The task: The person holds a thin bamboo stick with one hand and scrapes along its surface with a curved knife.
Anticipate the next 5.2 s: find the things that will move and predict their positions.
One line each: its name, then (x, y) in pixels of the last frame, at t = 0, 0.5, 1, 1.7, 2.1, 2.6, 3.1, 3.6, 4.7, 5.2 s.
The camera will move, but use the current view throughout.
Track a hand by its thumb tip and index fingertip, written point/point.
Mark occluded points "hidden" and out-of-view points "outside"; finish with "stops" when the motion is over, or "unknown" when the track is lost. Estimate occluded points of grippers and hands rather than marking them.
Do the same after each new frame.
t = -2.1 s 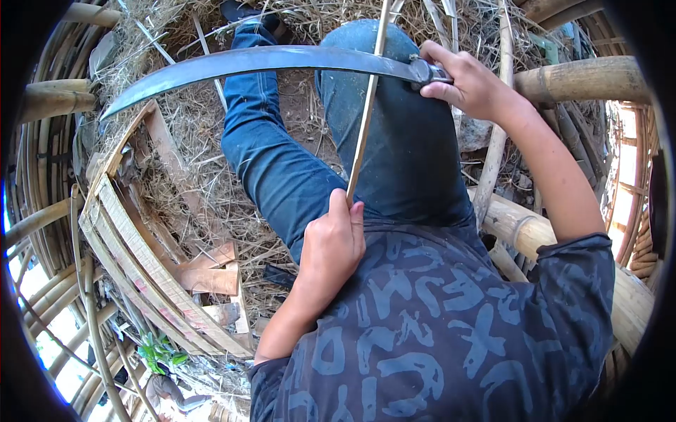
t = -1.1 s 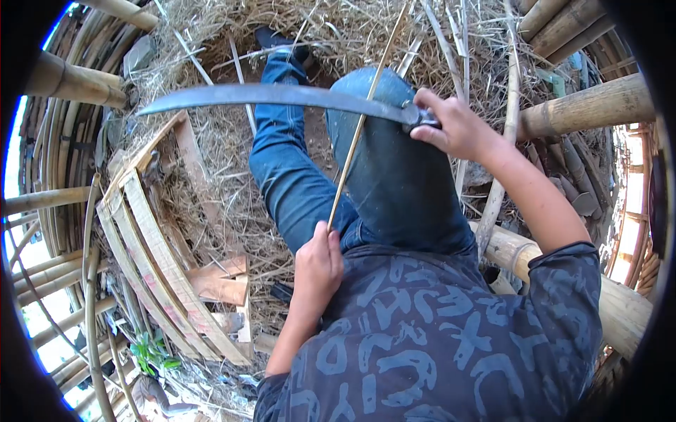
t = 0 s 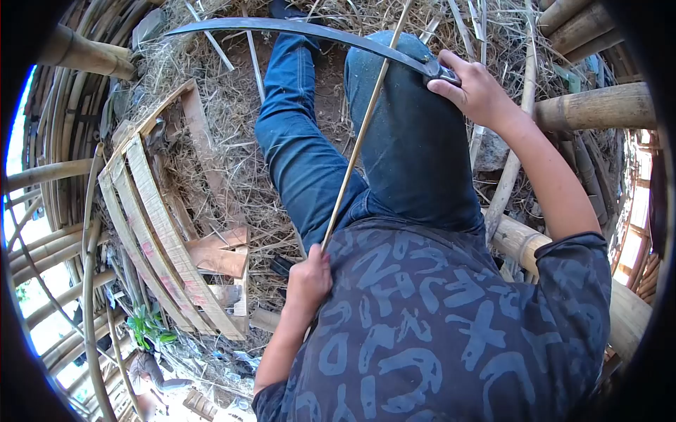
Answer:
curved steel knife: (317, 31) (318, 34) (323, 51) (336, 57) (329, 59) (317, 73) (317, 64) (314, 58) (306, 71) (304, 69)
thin bamboo stick: (368, 118) (363, 104) (385, 76) (416, 30) (415, 43) (391, 49) (392, 55) (386, 57) (399, 58) (379, 57)
left hand: (327, 253)/(321, 257) (297, 261)/(296, 267) (339, 212)/(335, 222) (379, 129)/(381, 152) (375, 135)/(377, 163) (357, 123)/(348, 158) (361, 118)/(354, 154) (353, 140)/(345, 175) (371, 126)/(375, 151) (372, 116)/(366, 135)
right hand: (428, 85)/(439, 66) (434, 86)/(445, 70) (439, 97)/(451, 74) (449, 99)/(456, 78) (440, 104)/(457, 78) (429, 110)/(435, 84) (431, 103)/(433, 78) (426, 97)/(428, 69) (430, 103)/(435, 76) (428, 106)/(429, 81)

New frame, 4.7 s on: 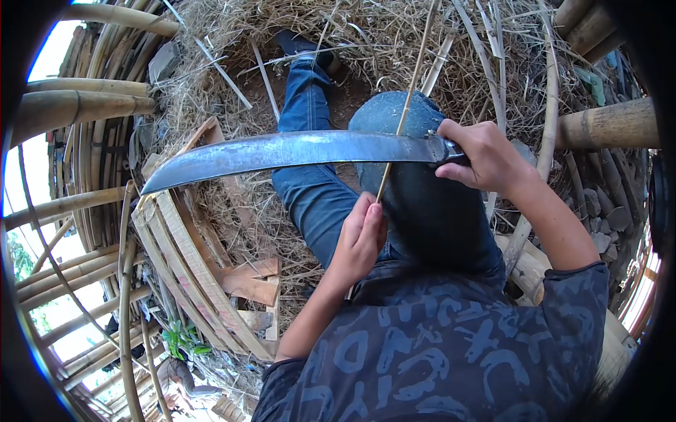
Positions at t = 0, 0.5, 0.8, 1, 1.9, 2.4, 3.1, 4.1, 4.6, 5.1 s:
curved steel knife: (306, 148) (304, 147) (301, 144) (304, 143) (301, 143) (302, 108) (304, 119) (302, 129) (297, 148) (305, 162)
thin bamboo stick: (402, 118) (380, 121) (371, 120) (372, 120) (361, 165) (338, 188) (370, 142) (363, 161) (352, 203) (357, 182)
left hand: (375, 200)/(381, 221) (376, 190)/(372, 207) (367, 189)/(368, 202) (368, 190)/(361, 198) (347, 248)/(342, 252) (333, 293)/(328, 292) (348, 226)/(341, 227) (341, 248)/(336, 256) (335, 300)/(333, 306) (336, 282)/(333, 286)
right hand: (434, 173)/(442, 136) (432, 175)/(435, 145) (417, 177)/(436, 152) (414, 173)/(436, 148) (411, 175)/(430, 145) (417, 158)/(437, 146) (418, 159)/(436, 140) (409, 171)/(440, 149) (404, 182)/(437, 155) (411, 179)/(447, 154)

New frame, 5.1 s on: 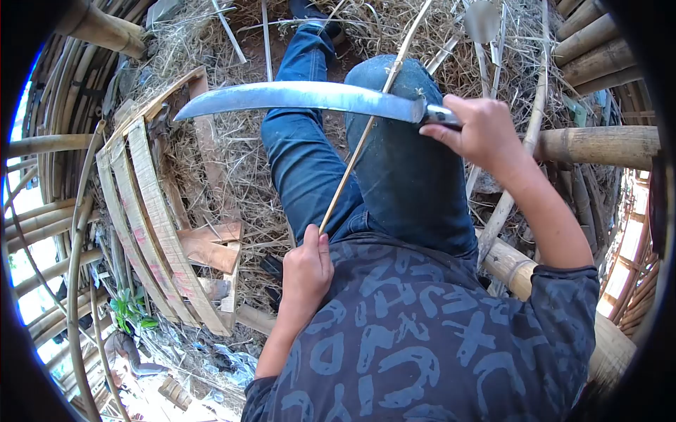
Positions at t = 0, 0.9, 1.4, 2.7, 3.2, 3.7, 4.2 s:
curved steel knife: (320, 95) (444, 19) (329, 71) hidden (341, 29) (348, 32) (347, 31)
thin bamboo stick: (369, 124) (381, 111) (396, 104) (401, 89) (422, 59) stops
left hand: (324, 234)/(319, 239) (325, 230)/(322, 234) (332, 219)/(328, 232) (372, 164)/(376, 180) (315, 169)/(310, 147) (185, 89)/(187, 101) (334, 115)/(312, 134)
right hand: (426, 127)/(457, 115) (466, 73)/(493, 85) (443, 116)/(465, 108) unknown

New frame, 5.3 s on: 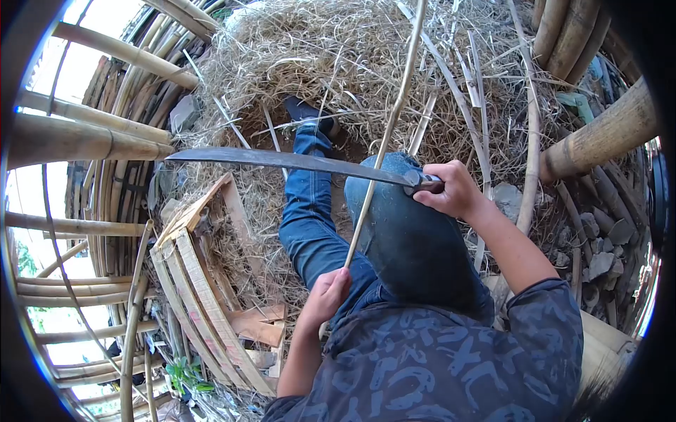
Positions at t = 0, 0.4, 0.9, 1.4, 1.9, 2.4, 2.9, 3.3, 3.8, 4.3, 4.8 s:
curved steel knife: (312, 162) (308, 158) (309, 149) (304, 128) (347, 114) (358, 117) (294, 153) (297, 186) (296, 177) (306, 192) (324, 210)
thin bamboo stick: (381, 151) (386, 147) (380, 148) (349, 209) (365, 222) (350, 226) (355, 206) (361, 204) (364, 195) (367, 189) (375, 180)
left hand: (345, 267)/(345, 289) (338, 277)/(331, 291) (348, 252)/(349, 269) (338, 263)/(322, 234) (337, 359)/(342, 348) (323, 355)/(320, 353) (327, 280)/(322, 275) (325, 264)/(306, 251) (326, 285)/(325, 306) (333, 274)/(341, 298) (352, 276)/(356, 289)
right hand: (412, 198)/(432, 188) (411, 197)/(429, 187) (405, 196)/(425, 189) (403, 193)/(427, 192) (407, 178)/(428, 184) (410, 178)/(429, 183) (395, 202)/(420, 197) (392, 215)/(421, 199) (397, 210)/(419, 199) (396, 214)/(418, 191) (400, 216)/(408, 189)

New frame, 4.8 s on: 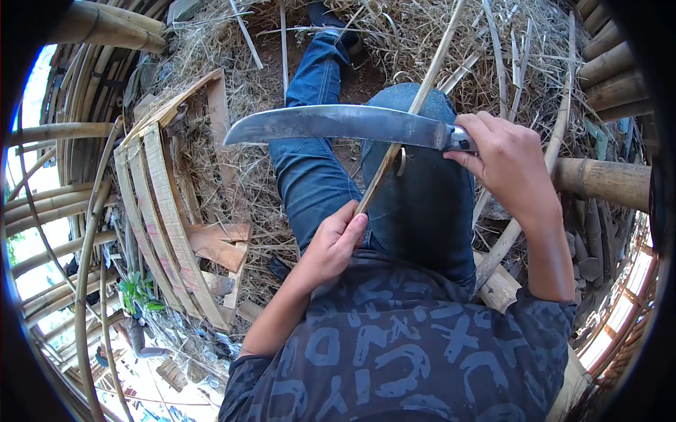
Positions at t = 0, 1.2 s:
curved steel knife: (354, 121) (358, 91)
thin bamboo stick: (414, 108) (399, 131)
left hand: (363, 213)/(362, 230) (337, 251)/(333, 260)
right hand: (447, 159)/(467, 131) (451, 154)/(482, 142)

